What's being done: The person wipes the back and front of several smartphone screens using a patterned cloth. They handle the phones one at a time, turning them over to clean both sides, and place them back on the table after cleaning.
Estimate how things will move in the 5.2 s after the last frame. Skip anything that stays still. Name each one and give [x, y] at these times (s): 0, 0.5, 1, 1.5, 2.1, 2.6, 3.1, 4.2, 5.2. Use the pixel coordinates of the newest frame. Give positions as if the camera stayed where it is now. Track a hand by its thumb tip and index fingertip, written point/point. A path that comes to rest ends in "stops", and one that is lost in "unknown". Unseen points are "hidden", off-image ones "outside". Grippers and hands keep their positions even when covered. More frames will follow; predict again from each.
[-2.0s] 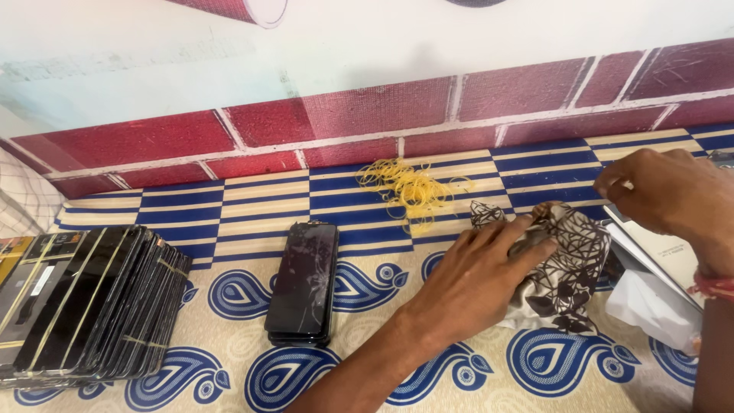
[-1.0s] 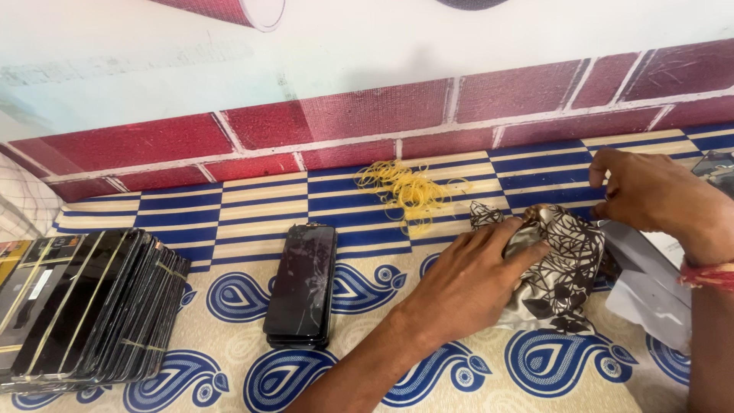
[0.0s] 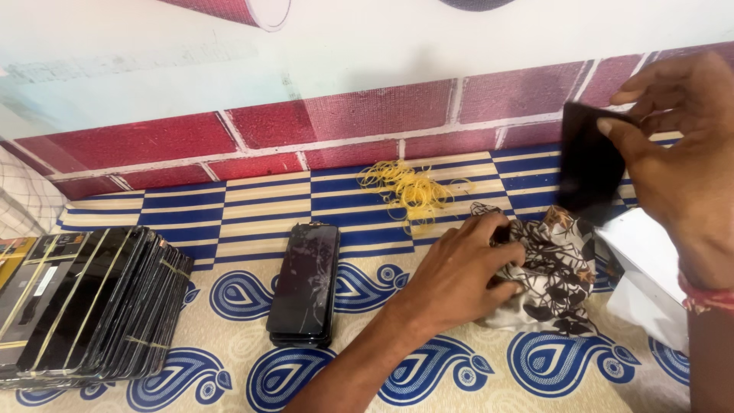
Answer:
black-and-white patterned cloth: [548, 273] [540, 289] [518, 287] [518, 287] [502, 243] [473, 219] [463, 230] [455, 224] [473, 231]
black smartphone screen: [591, 161] [519, 164] [480, 200] [436, 190] [423, 193] hidden hidden [427, 236] [438, 223]
left hand: [518, 294]/[516, 267] [508, 291]/[513, 235] [447, 180]/[452, 157] [406, 165]/[410, 156] [402, 164]/[406, 160] [434, 179]/[435, 176] [456, 194]/[459, 188] [418, 181]/[430, 138] [394, 171]/[456, 158]
right hand: [606, 120]/[638, 86] [567, 119]/[603, 91] [506, 162]/[523, 140] [537, 181]/[533, 191] [522, 214]/[520, 171] [496, 184]/[515, 130] [478, 196]/[477, 150] [443, 223]/[445, 159] [474, 208]/[457, 156]

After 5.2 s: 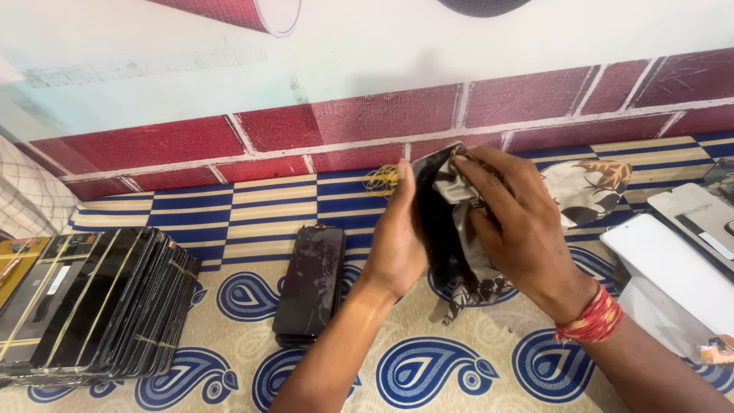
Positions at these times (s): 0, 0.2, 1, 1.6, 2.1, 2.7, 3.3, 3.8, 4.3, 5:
black-and-white patterned cloth: [476, 229] [467, 229] [475, 234] [474, 234] [471, 236] [461, 237] [454, 238] [458, 240] [461, 238] [472, 237]
black smartphone screen: [442, 221] [442, 233] [439, 226] [437, 224] [434, 223] [428, 230] [429, 236] [433, 237] [435, 236] [436, 228]
left hand: [398, 171]/[459, 159] [413, 186]/[465, 183] [400, 174]/[460, 165] [403, 172]/[452, 158] [407, 179]/[458, 166] [413, 171]/[469, 168] [415, 180]/[460, 168] [416, 179]/[466, 180] [417, 175]/[461, 183] [410, 177]/[463, 162]
right hand: [476, 208]/[460, 156] [479, 210]/[454, 163] [477, 211]/[459, 163] [484, 210]/[460, 164] [484, 206]/[461, 165] [469, 213]/[448, 172] [464, 223]/[443, 182] [464, 218]/[444, 185] [461, 212]/[443, 185] [485, 204]/[458, 171]

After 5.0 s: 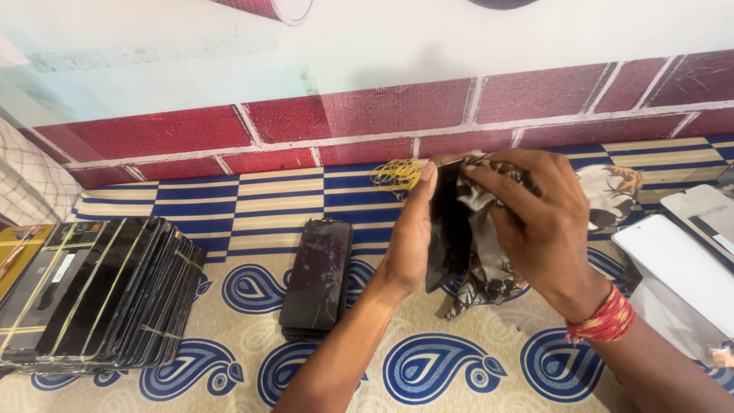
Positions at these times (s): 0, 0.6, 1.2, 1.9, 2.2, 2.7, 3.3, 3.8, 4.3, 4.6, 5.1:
black-and-white patterned cloth: [486, 235] [486, 232] [479, 235] [480, 237] [493, 240] [495, 244] stops
black smartphone screen: [450, 225] [448, 225] [444, 228] [444, 229] [452, 233] [456, 237] stops
left hand: [425, 172]/[478, 158] [422, 176]/[471, 161] [424, 173]/[470, 158] [415, 193]/[466, 206] [435, 179]/[472, 200] [439, 181]/[480, 207] [448, 188]/[482, 208] [452, 190]/[484, 205] [450, 189]/[484, 207] [439, 181]/[478, 199] [447, 183]/[484, 206]
right hand: [500, 201]/[474, 167] [506, 201]/[477, 164] [482, 205]/[461, 168] [468, 197]/[473, 172] [476, 190]/[483, 152] [481, 188]/[474, 169] [484, 191]/[477, 176] [479, 194]/[480, 180] [479, 196]/[480, 179] [489, 199]/[478, 179] [487, 196]/[482, 180]

